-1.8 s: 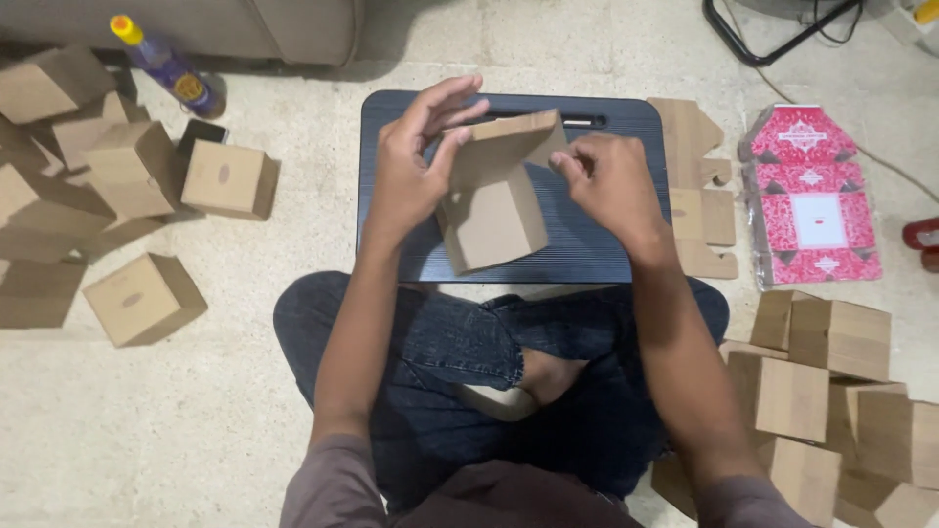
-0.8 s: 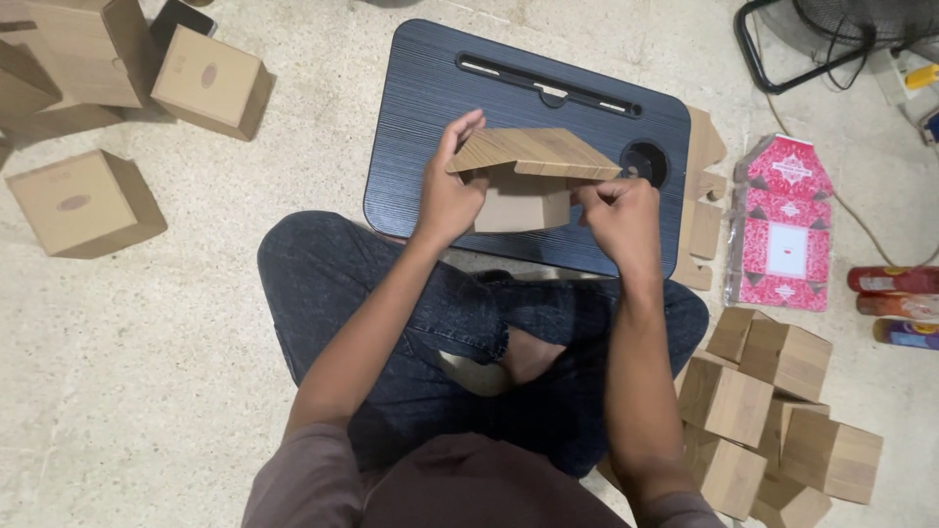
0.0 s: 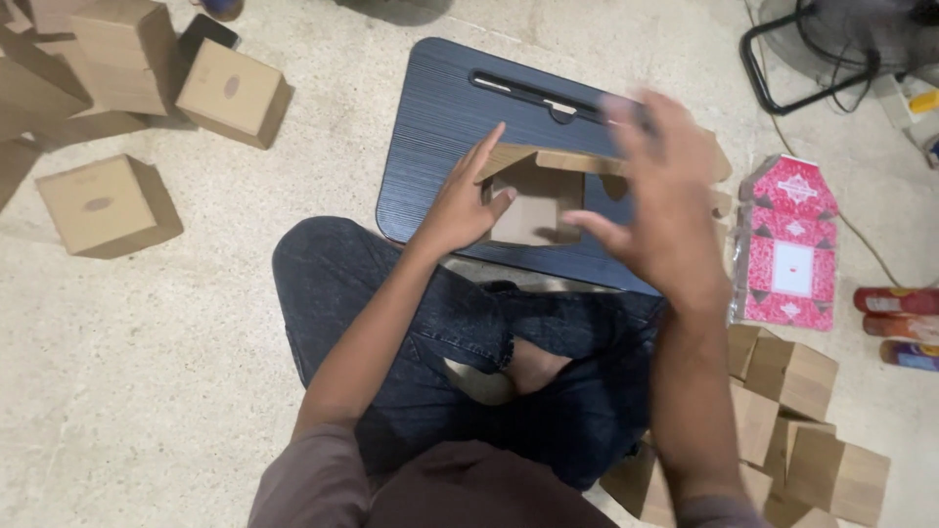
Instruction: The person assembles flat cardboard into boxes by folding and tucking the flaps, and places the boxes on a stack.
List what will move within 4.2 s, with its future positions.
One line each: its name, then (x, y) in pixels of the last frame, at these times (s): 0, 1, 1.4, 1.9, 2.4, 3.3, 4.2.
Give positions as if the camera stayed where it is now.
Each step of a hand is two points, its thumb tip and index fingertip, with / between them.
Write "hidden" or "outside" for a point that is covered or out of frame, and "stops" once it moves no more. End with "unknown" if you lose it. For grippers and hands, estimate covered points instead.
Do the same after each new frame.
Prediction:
wood-patterned cardboard box: (537, 191) (529, 196) (534, 204) (551, 189) (560, 187) (561, 191) (551, 186)
left hand: (515, 195)/(501, 122) (486, 186)/(492, 138) (504, 203)/(510, 131) (500, 184)/(492, 191) (509, 190)/(498, 197) (508, 186)/(497, 195) (493, 205)/(482, 209)
right hand: (565, 217)/(602, 100) (509, 177)/(491, 182) (512, 185)/(493, 158) (608, 195)/(609, 204) (627, 199)/(624, 225) (618, 205)/(614, 214) (615, 213)/(608, 220)

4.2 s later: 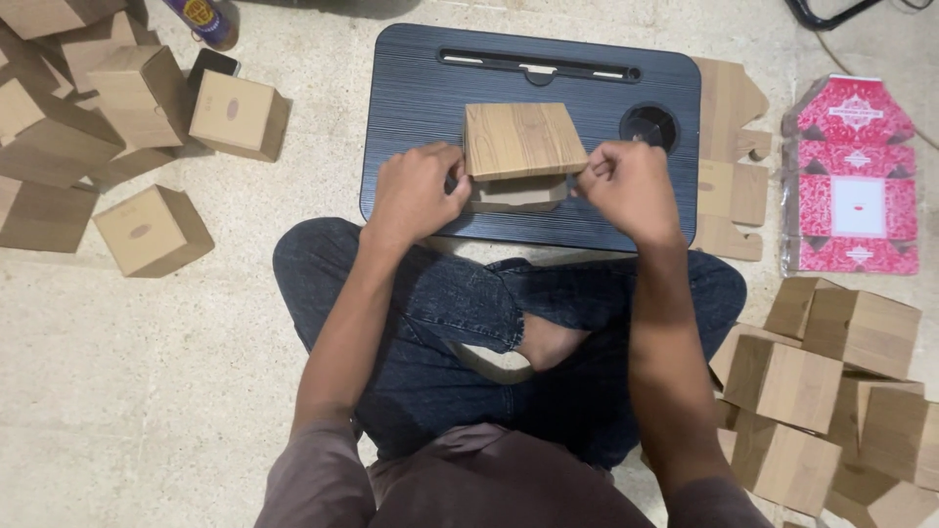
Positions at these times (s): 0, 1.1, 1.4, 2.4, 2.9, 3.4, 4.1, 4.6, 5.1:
wood-patterned cardboard box: (519, 153) (534, 140) (541, 135) (546, 135) (545, 135) (548, 136) (543, 142) stops
left hand: (464, 182)/(454, 187) (478, 179)/(475, 172) (476, 168)/(474, 170) (496, 169)/(481, 144) (498, 170)/(487, 154) (498, 172)/(484, 146) (501, 183)/(479, 167) (479, 158)/(504, 126) (508, 180)/(519, 137)
right hand: (592, 171)/(585, 180) (588, 139)/(591, 157) (596, 133)/(590, 153) (600, 152)/(588, 169) (599, 157)/(582, 168) (602, 158)/(603, 177) (601, 170)/(606, 186) (588, 175)/(601, 194) (563, 206)/(583, 101)

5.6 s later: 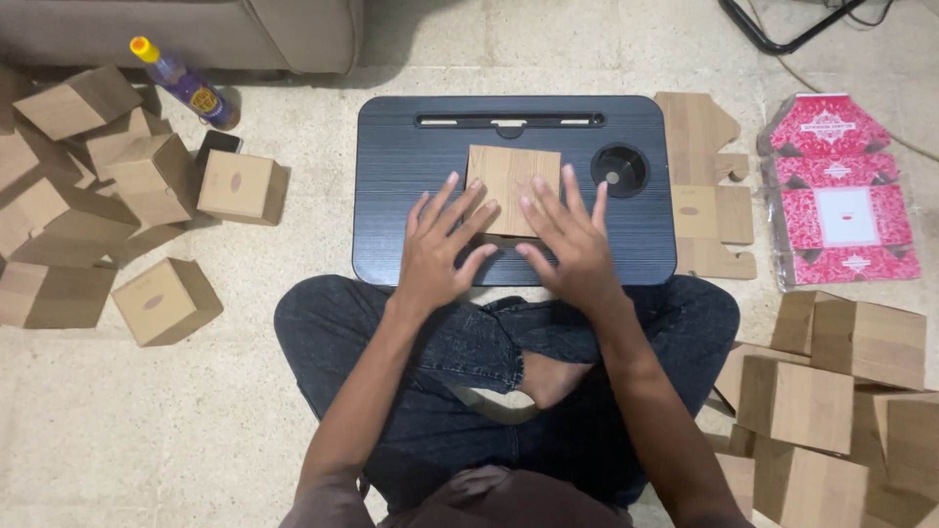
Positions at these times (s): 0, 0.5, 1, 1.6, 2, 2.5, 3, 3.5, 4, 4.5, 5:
wood-patterned cardboard box: (514, 192) (508, 197) (575, 286) (854, 417) (842, 414) stops
flat die-cut cardboard box blank: (703, 186) (703, 186) (703, 186) (703, 186) (703, 186) (703, 186) (708, 171) (769, 138) (582, 134) (488, 225) (475, 219)
left hand: (498, 247)/(500, 206) (490, 193)/(451, 170) (549, 303)/(527, 250) (865, 461)/(832, 381) (841, 467)/(836, 396) (747, 271)/(716, 232) (710, 212)/(666, 198) (743, 220)/(699, 186) (509, 211)/(475, 168) (447, 226)/(454, 195) (451, 232)/(440, 209)
right hand: (515, 247)/(516, 203) (553, 210)/(568, 178) (591, 338)/(642, 302) (897, 438)/(935, 446) (923, 432)/outside (752, 245)/(778, 231) (729, 211)/(753, 211) (802, 185)/(810, 193) (540, 276)/(537, 273) (496, 287)/(504, 244) (533, 318)/(511, 292)

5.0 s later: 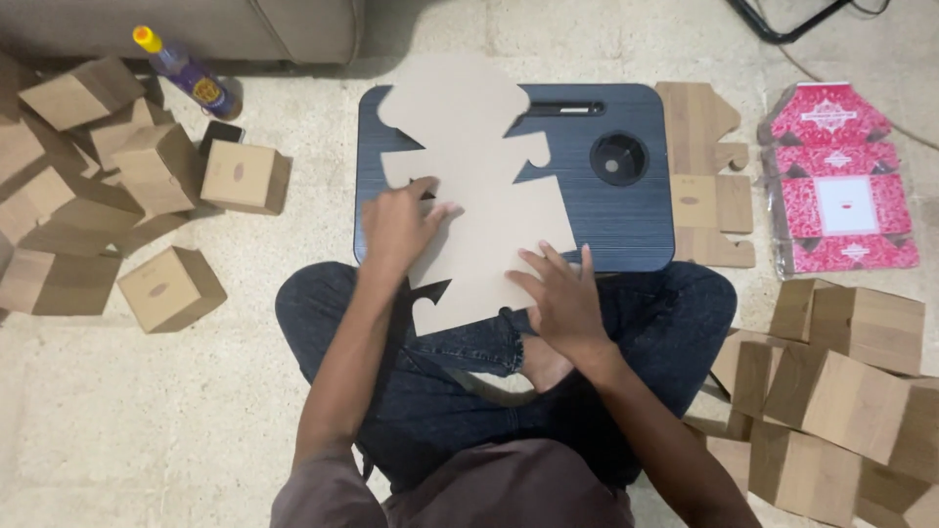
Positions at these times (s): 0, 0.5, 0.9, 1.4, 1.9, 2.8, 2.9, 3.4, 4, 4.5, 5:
flat die-cut cardboard box blank: (472, 198) (485, 185) (495, 169) (490, 178) (489, 179) (500, 179) (497, 181) (505, 173) (497, 219) (497, 214) (499, 211)
left hand: (448, 212)/(437, 188) (472, 272)/(488, 256) (475, 249)/(487, 231) (495, 294)/(491, 246) (464, 291)/(461, 252) (491, 187)/(487, 151) (487, 105)/(475, 42) (491, 73)/(497, 47) (501, 227)/(503, 191) (496, 188)/(486, 145) (450, 204)/(474, 134)
right hand: (531, 299)/(509, 273) (523, 269)/(524, 267) (508, 237)/(500, 208) (503, 310)/(488, 255) (549, 286)/(545, 247) (497, 301)/(512, 275) (483, 245)/(492, 223) (493, 245)/(507, 194) (488, 195)/(507, 139) (485, 185)/(506, 137) (542, 205)/(536, 122)

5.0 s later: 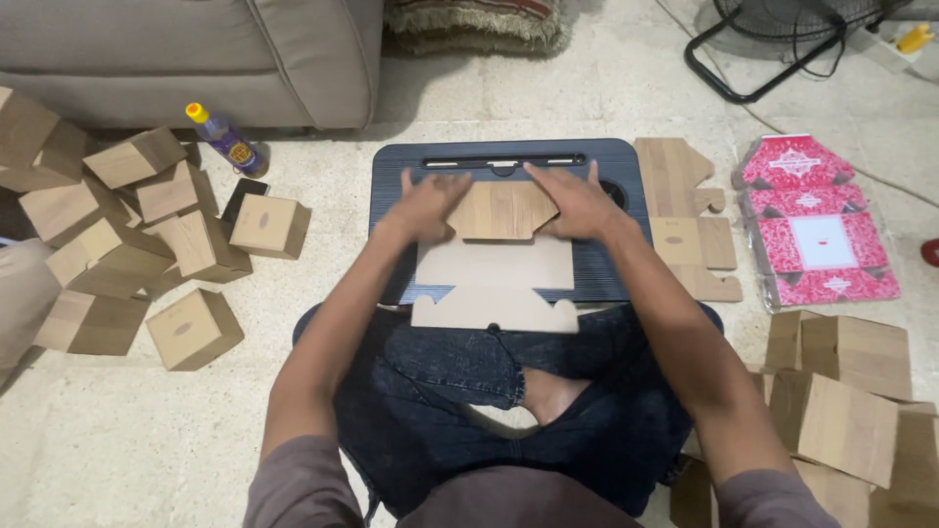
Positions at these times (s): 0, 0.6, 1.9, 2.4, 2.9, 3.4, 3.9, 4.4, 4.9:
flat die-cut cardboard box blank: (496, 242) (505, 210) (508, 242) (502, 240) (502, 241) (510, 238) (525, 208) (512, 243) (517, 250)
left hand: (451, 236)/(472, 175) (462, 187)/(458, 175) (491, 229)/(494, 200) (476, 238)/(470, 195) (473, 257)/(480, 182) (454, 182)/(457, 117) (438, 197)/(445, 176) (436, 203)/(434, 193) (416, 241)/(432, 219)
right hand: (534, 235)/(525, 163) (537, 155)/(537, 151) (486, 231)/(487, 194) (522, 229)/(533, 184) (554, 202)/(551, 202) (491, 118)/(479, 137) (479, 191)/(438, 114) (463, 196)/(465, 196) (452, 261)/(437, 220)

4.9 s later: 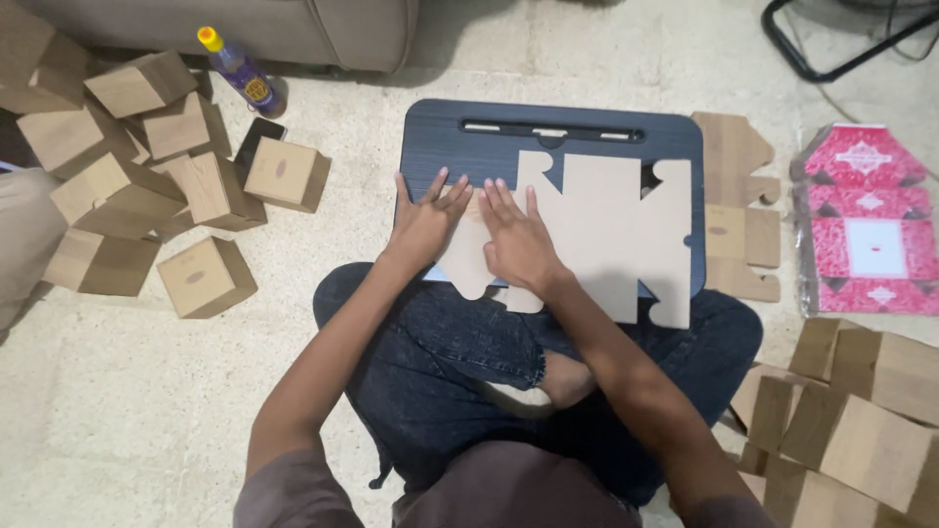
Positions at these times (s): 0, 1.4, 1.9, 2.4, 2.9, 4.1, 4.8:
flat die-cut cardboard box blank: (560, 238) (559, 234) (573, 247) (555, 245) (551, 239) (539, 249) (512, 236)
left hand: (452, 216)/(470, 194) (518, 186)/(526, 175) (508, 246)/(538, 205) (491, 206)/(518, 178) (561, 192)/(582, 140) (553, 249)/(558, 203) (540, 175)/(558, 132)
right hand: (490, 243)/(477, 196) (547, 199)/(538, 185) (553, 223)/(536, 214) (585, 221)/(587, 154) (587, 200)/(588, 171) (645, 209)/(655, 193) (609, 219)/(615, 126)

